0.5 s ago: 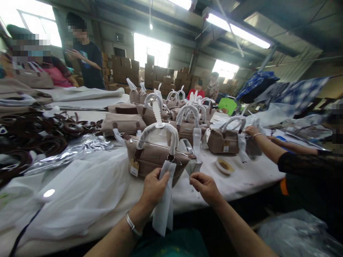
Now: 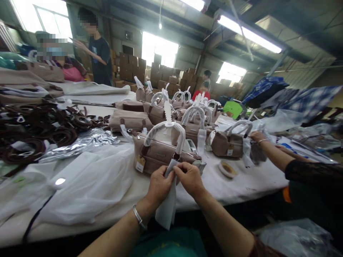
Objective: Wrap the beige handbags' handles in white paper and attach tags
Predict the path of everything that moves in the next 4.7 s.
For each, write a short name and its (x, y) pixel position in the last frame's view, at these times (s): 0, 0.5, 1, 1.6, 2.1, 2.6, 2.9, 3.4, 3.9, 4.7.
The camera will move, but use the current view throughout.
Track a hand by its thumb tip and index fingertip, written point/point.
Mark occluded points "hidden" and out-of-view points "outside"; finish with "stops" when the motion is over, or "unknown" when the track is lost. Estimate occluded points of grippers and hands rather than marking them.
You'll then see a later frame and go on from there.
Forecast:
white wrapping paper strip: (168, 194) (169, 195) (168, 194) (168, 196) (171, 194) (170, 193) (170, 193) (170, 190) (168, 188) (168, 187)
left hand: (175, 171)/(175, 172) (174, 170)/(173, 176) (173, 172)/(175, 172) (176, 171)/(175, 174) (174, 184)/(176, 187) (173, 193)/(174, 194) (175, 202)/(177, 196) (171, 200)/(171, 204) (168, 197)/(168, 200) (169, 194)/(167, 197)
right hand: (175, 167)/(175, 172) (170, 162)/(177, 172) (175, 166)/(177, 172) (179, 173)/(182, 179) (178, 169)/(179, 175) (175, 193)/(169, 193) (167, 193)/(165, 192) (170, 188)/(167, 185) (194, 174)/(191, 174) (206, 169)/(204, 172)

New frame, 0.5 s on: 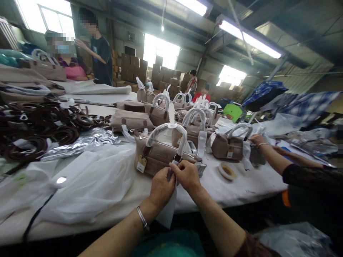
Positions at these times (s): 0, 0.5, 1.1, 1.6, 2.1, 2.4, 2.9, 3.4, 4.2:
white wrapping paper strip: (169, 196) (168, 195) (169, 197) (172, 194) (170, 194) (170, 194) (170, 190) (168, 189) (168, 187)
left hand: (175, 171)/(174, 176) (175, 172)/(176, 173) (177, 172)/(176, 174) (175, 184)/(176, 188) (174, 193)/(174, 194) (176, 203)/(178, 197) (172, 200)/(171, 205) (169, 197)/(168, 201) (169, 195)/(168, 197)
right hand: (171, 163)/(178, 172) (176, 167)/(178, 172) (180, 173)/(183, 179) (179, 170)/(180, 176) (176, 194)/(170, 194) (168, 193)/(166, 192) (170, 188)/(168, 186) (195, 175)/(191, 175) (206, 171)/(204, 173)

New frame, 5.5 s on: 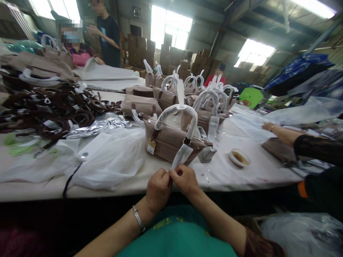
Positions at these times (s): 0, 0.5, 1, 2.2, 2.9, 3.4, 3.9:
beige handbag with wrapped handles: (174, 143) (174, 143) (174, 143) (176, 142) (227, 136) (253, 133) (257, 130)
white wrapping paper strip: (178, 163) (177, 164) (177, 168) (179, 167) (243, 150) (278, 141) (286, 139)
left hand: (169, 176)/(170, 182) (171, 174)/(173, 176) (176, 177)/(176, 178) (174, 117)/(170, 119) unknown
right hand: (171, 169)/(176, 177) (176, 173)/(174, 175) (181, 177)/(178, 178) (200, 180)/(196, 182) (207, 167)/(205, 168) (271, 137)/(270, 138) (281, 143)/(281, 142)

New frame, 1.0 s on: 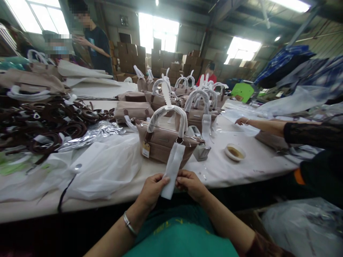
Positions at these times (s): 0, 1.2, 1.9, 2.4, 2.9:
beige handbag with wrapped handles: (167, 143) (168, 144) (220, 132) (245, 127) (248, 124)
white wrapping paper strip: (173, 170) (175, 169) (236, 145) (270, 132) (276, 130)
left hand: (171, 178)/(172, 180) (165, 120)/(161, 121) unknown
right hand: (176, 178)/(174, 180) (196, 179)/(193, 182) (203, 165)/(202, 167) (262, 129)/(261, 130) (272, 134)/(271, 133)

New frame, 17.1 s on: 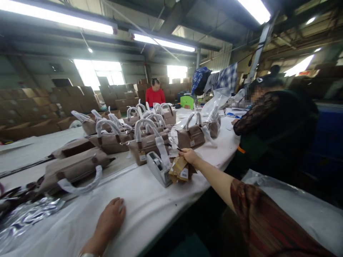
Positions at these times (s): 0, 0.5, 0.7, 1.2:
left hand: (123, 205)/(123, 200) (154, 149)/(155, 146) (168, 139)/(169, 139) (168, 152)/(167, 151)
right hand: (178, 152)/(179, 156) (174, 154)/(172, 155) stops

